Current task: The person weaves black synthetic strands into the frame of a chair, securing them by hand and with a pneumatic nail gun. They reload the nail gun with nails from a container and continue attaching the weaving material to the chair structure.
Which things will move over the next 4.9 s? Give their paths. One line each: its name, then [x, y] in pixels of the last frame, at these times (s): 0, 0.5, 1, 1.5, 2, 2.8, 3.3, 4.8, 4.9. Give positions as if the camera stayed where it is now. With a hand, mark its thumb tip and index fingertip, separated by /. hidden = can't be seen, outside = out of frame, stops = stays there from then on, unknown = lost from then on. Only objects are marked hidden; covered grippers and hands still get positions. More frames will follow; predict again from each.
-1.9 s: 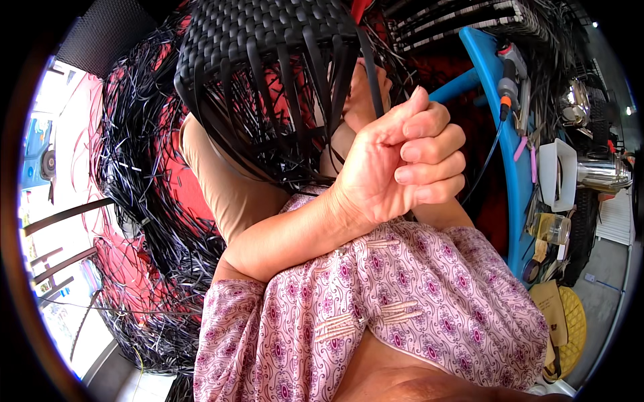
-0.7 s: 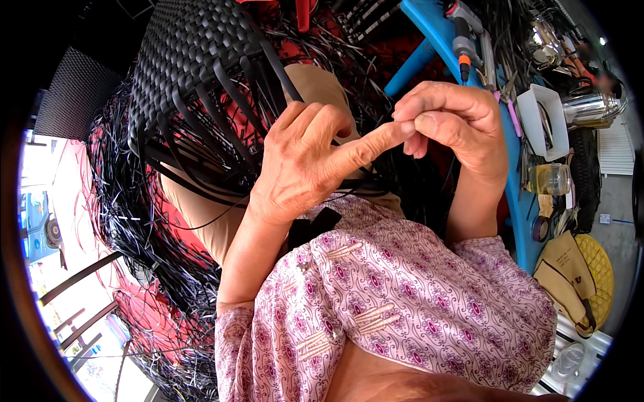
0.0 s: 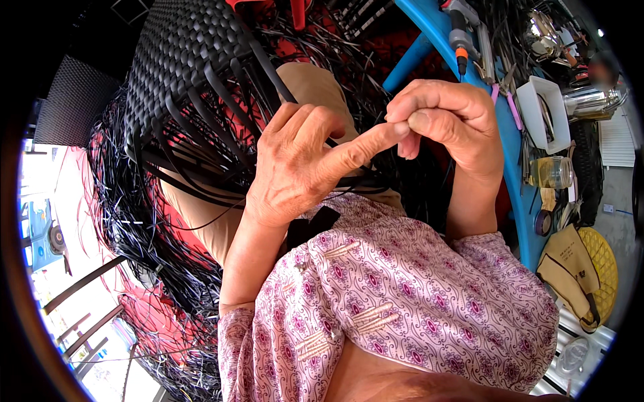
black woven chair panel: [189, 68] [191, 67] [185, 70] [175, 55] [170, 28] [202, 92] [193, 94] [150, 169] [159, 164]
left hand: [344, 144]/[398, 124] [348, 148]/[399, 130] [351, 158]/[406, 138] [356, 169]/[389, 147] [83, 95]/[96, 77] [156, 74]/[148, 87] [151, 59]/[159, 73] [143, 91]/[133, 110] [153, 94]/[145, 108]
right hand: [417, 111]/[396, 119] [415, 111]/[396, 123] [422, 119]/[406, 132] [402, 140]/[387, 140] [314, 33]/[301, 26] [239, 119]/[254, 104] [233, 130]/[246, 110] [201, 110]/[205, 106] [206, 118]/[201, 110]

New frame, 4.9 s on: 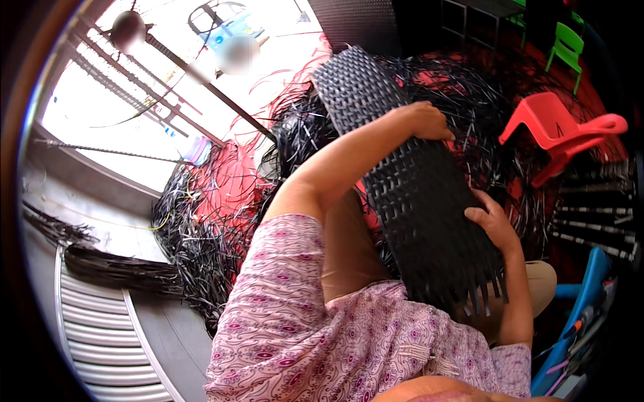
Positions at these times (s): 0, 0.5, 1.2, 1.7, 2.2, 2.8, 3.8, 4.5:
black woven chair panel: [413, 181] [462, 180] [467, 211] [476, 184] [481, 196] [491, 211] stops
left hand: [454, 140]/[436, 133] [514, 156]/[514, 143] [421, 201]/[439, 191] [411, 145]/[432, 140] [423, 167]/[436, 153] [430, 319]/[433, 291] [499, 271]/[502, 278] [499, 261]/[507, 266]
right hand: [470, 211]/[466, 195] [502, 215]/[502, 202] [517, 235]/[504, 224] [538, 216]/[519, 200] [535, 235]/[514, 220] [520, 256]/[488, 260] [499, 277]/[479, 282] [498, 277]/[477, 289]

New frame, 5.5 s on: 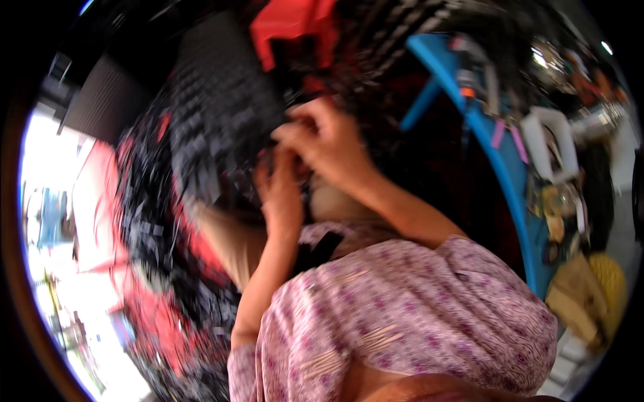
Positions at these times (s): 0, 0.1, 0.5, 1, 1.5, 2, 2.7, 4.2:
black woven chair panel: [221, 111] [229, 100] [219, 96] [223, 101] [216, 94] [222, 94] [215, 99] [205, 109]
left hand: [293, 145]/[302, 140] [283, 141]/[299, 143] [273, 147]/[290, 152] [280, 143]/[292, 153] [286, 150]/[297, 159] [302, 151]/[307, 154] [293, 161]/[303, 152] [284, 152]/[295, 152]
right hand: [291, 131]/[304, 116] [286, 131]/[300, 116] [418, 232]/[326, 166] unknown

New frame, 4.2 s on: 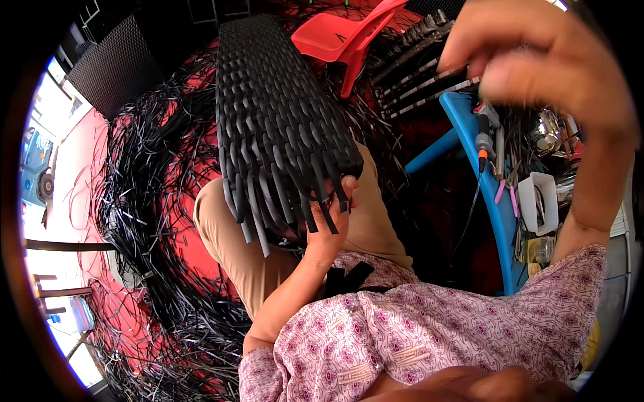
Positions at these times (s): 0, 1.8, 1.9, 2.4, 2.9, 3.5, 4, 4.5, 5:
black woven chair panel: [277, 111] [300, 129] [306, 130] [300, 129] [306, 110] [320, 104] [313, 95] [308, 93] [307, 91]
left hand: [355, 183]/[358, 184] [360, 185]/[372, 199] [365, 185]/[378, 198] [364, 182]/[380, 195] [359, 183]/[368, 194] [351, 177]/[358, 194] [344, 188]/[350, 202] [335, 190]/[338, 206] [336, 188]/[334, 209]

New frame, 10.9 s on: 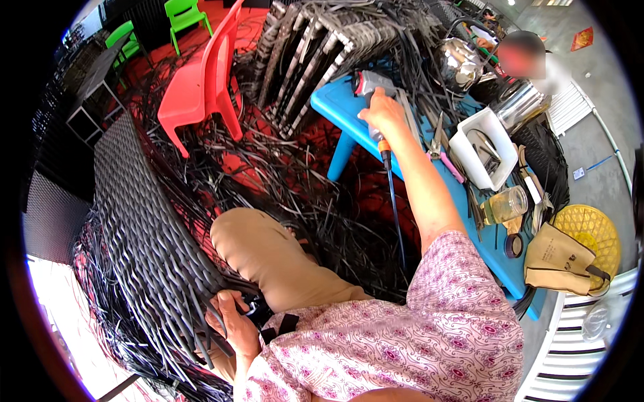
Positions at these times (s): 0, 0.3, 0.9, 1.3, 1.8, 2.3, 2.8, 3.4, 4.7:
black woven chair panel: [143, 229] [142, 227] [143, 232] [142, 231] [143, 224] [143, 222] [144, 220] [142, 222] [156, 276]
pneumatic nail gun: [375, 100] [374, 99] [373, 97] [374, 97] [372, 98] [373, 98] [374, 98] [372, 97] [410, 195]
left hand: [225, 292]/[239, 298] [221, 292]/[241, 302] [219, 290]/[240, 298] [219, 291]/[241, 301] [221, 292]/[242, 305] [224, 294]/[237, 308] [219, 294]/[238, 309] [222, 296]/[234, 303] [229, 284]/[244, 284]
right hand: [363, 114]/[381, 99] [363, 116]/[383, 94] [366, 112]/[384, 93] [364, 108]/[387, 93] [363, 108]/[387, 94] [363, 108]/[388, 91] [363, 108]/[388, 90] [361, 107]/[386, 90] [404, 234]/[411, 184]

